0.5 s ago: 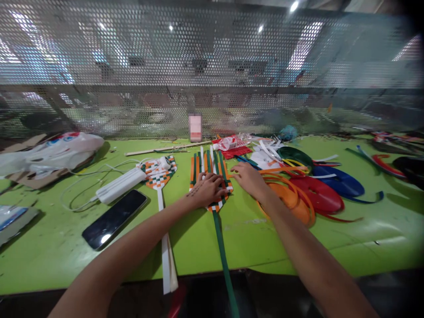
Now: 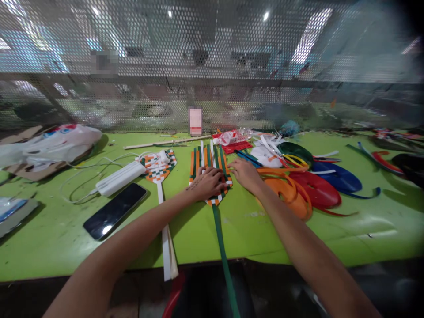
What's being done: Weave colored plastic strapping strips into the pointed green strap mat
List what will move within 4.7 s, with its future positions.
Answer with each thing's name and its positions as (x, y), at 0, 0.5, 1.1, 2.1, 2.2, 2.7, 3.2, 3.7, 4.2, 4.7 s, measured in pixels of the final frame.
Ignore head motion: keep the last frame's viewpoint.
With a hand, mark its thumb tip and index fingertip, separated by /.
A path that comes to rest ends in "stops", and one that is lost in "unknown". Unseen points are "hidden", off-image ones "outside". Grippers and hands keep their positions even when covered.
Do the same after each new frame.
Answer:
right hand: (232, 170)/(227, 169) (222, 168)/(221, 167) (221, 170)/(221, 171) (220, 168)/(221, 168) (219, 168)/(220, 168) (221, 167)/(220, 168) (222, 166)/(220, 168) (222, 168)/(219, 167) (221, 166)/(217, 162) (221, 166)/(219, 166)

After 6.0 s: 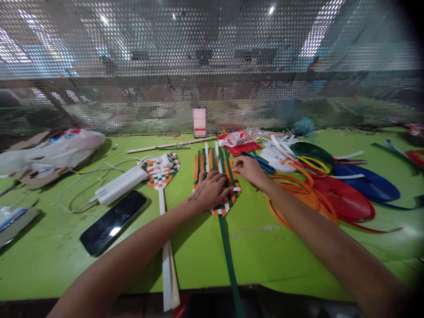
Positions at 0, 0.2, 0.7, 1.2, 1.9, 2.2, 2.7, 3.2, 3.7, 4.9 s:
orange plastic strapping strip: (281, 178) (282, 177) (283, 178) (260, 181) (282, 176) (282, 175) (283, 175) (283, 175) (282, 175) (246, 175)
right hand: (233, 170)/(235, 167) (233, 170)/(237, 169) (233, 171)/(239, 170) (237, 174)/(239, 174) (234, 170)/(233, 171) (234, 168)/(233, 168) (230, 170)/(232, 170) (233, 171)/(227, 171) (234, 170)/(227, 171) (253, 174)/(249, 169)

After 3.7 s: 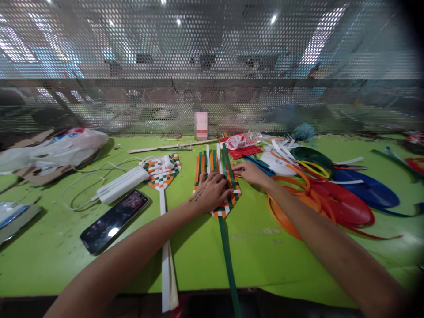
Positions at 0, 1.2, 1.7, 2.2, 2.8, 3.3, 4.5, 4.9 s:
orange plastic strapping strip: (282, 178) (247, 177) (250, 173) (246, 175) (272, 165) (273, 174) stops
left hand: (233, 190)/(229, 184) (234, 190)/(229, 185) (233, 190)/(229, 184) (233, 190)/(228, 173) (231, 191)/(226, 169) (231, 188)/(223, 182) stops
right hand: (235, 173)/(228, 174) (253, 177)/(250, 172) (257, 167)/(265, 167) (239, 164)/(237, 165) (228, 179)/(226, 181) (224, 179)/(220, 176) stops

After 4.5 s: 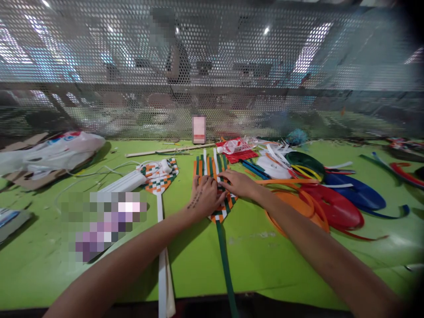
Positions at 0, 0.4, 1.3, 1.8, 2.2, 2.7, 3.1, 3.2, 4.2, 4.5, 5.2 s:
orange plastic strapping strip: (270, 182) (271, 180) (264, 174) (263, 171) (263, 170) (263, 173) (263, 174) (263, 174) (265, 182) stops
right hand: (221, 183)/(216, 175) (220, 182)/(217, 177) (221, 175)/(219, 176) (218, 175)/(217, 176) (228, 175)/(221, 176) (227, 179)/(217, 179) (225, 181)/(213, 176) (225, 184)/(211, 176) stops

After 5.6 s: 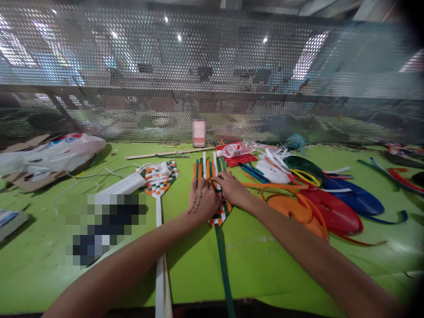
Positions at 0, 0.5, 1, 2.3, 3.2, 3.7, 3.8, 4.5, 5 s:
orange plastic strapping strip: (262, 185) (262, 184) (255, 185) (252, 185) stops
left hand: (221, 193)/(215, 186) (221, 192)/(215, 186) (212, 189)/(215, 182) (206, 194)/(205, 191) (210, 194)/(203, 189) stops
right hand: (223, 189)/(211, 179) (223, 187)/(211, 178) (213, 178)/(207, 179) (212, 182)/(205, 178) (213, 183)/(206, 177) (210, 181)/(205, 178) (207, 178)/(205, 177) (208, 176)/(207, 176) (209, 175)/(205, 173)

